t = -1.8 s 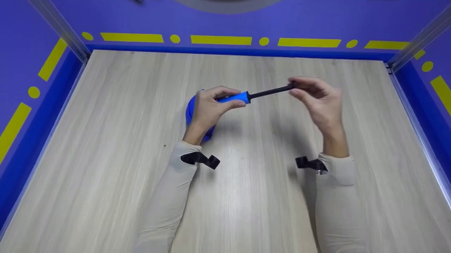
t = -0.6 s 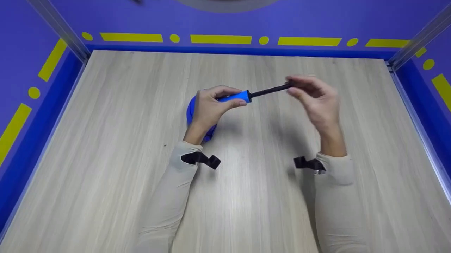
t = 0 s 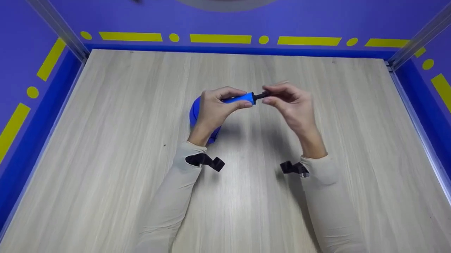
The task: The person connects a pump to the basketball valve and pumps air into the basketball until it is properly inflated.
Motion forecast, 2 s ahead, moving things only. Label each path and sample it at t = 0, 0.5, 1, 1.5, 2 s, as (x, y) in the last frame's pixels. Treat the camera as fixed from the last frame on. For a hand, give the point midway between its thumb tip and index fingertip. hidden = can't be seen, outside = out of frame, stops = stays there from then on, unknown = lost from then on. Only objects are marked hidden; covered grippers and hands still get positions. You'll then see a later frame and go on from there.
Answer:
right hand: (268, 97) (280, 92) (294, 90) (263, 101) (300, 87)

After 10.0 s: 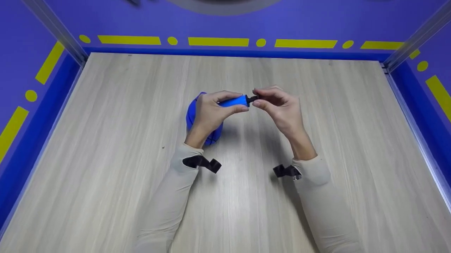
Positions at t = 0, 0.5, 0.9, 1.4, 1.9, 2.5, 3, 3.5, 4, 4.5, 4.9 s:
right hand: (257, 101) (284, 89) (275, 94) (261, 100) (291, 89) (261, 102) (293, 89) (259, 102) (292, 89) (261, 101) (271, 97)

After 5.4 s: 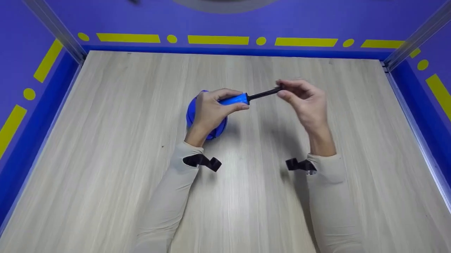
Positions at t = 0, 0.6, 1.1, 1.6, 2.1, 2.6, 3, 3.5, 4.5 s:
blue hand pump with black plunger: (237, 100) (239, 100) (240, 102) (244, 103) (244, 102) (249, 103) (250, 102) (261, 104) (266, 104)
small blue basketball: (207, 115) (208, 115) (208, 116) (209, 116) (210, 116) (212, 116) (212, 116) (218, 115) (221, 116)
left hand: (248, 103) (249, 103) (251, 104) (253, 105) (254, 105) (259, 105) (260, 105) (271, 106) (277, 106)
right hand: (282, 92) (274, 95) (279, 96) (272, 99) (287, 94) (275, 99) (305, 92) (283, 102) (288, 102)

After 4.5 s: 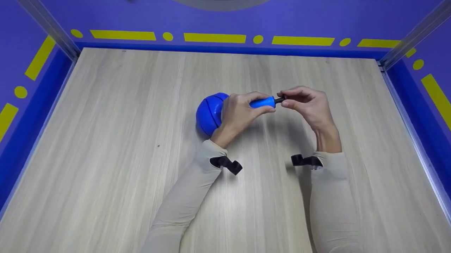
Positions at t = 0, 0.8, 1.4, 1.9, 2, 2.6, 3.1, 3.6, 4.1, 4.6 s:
right hand: (285, 101) (288, 101) (301, 97) (284, 103) (283, 103) (307, 98) (287, 102) (311, 96) (285, 101) (309, 95)

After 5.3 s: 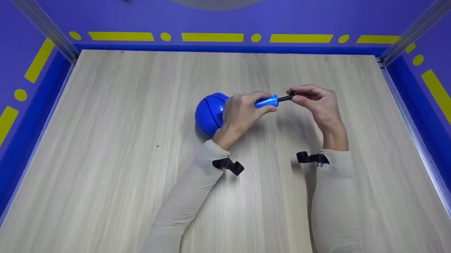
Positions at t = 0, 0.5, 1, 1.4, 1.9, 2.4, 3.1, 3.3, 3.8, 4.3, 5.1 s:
left hand: (276, 105) (278, 105) (277, 105) (276, 107) (274, 104) (276, 105) (274, 105) (275, 105) (274, 105) (272, 104) (250, 103)
right hand: (295, 96) (288, 100) (308, 95) (285, 101) (305, 94) (288, 99) (286, 99) (283, 100) (277, 102) (276, 103) (279, 101)

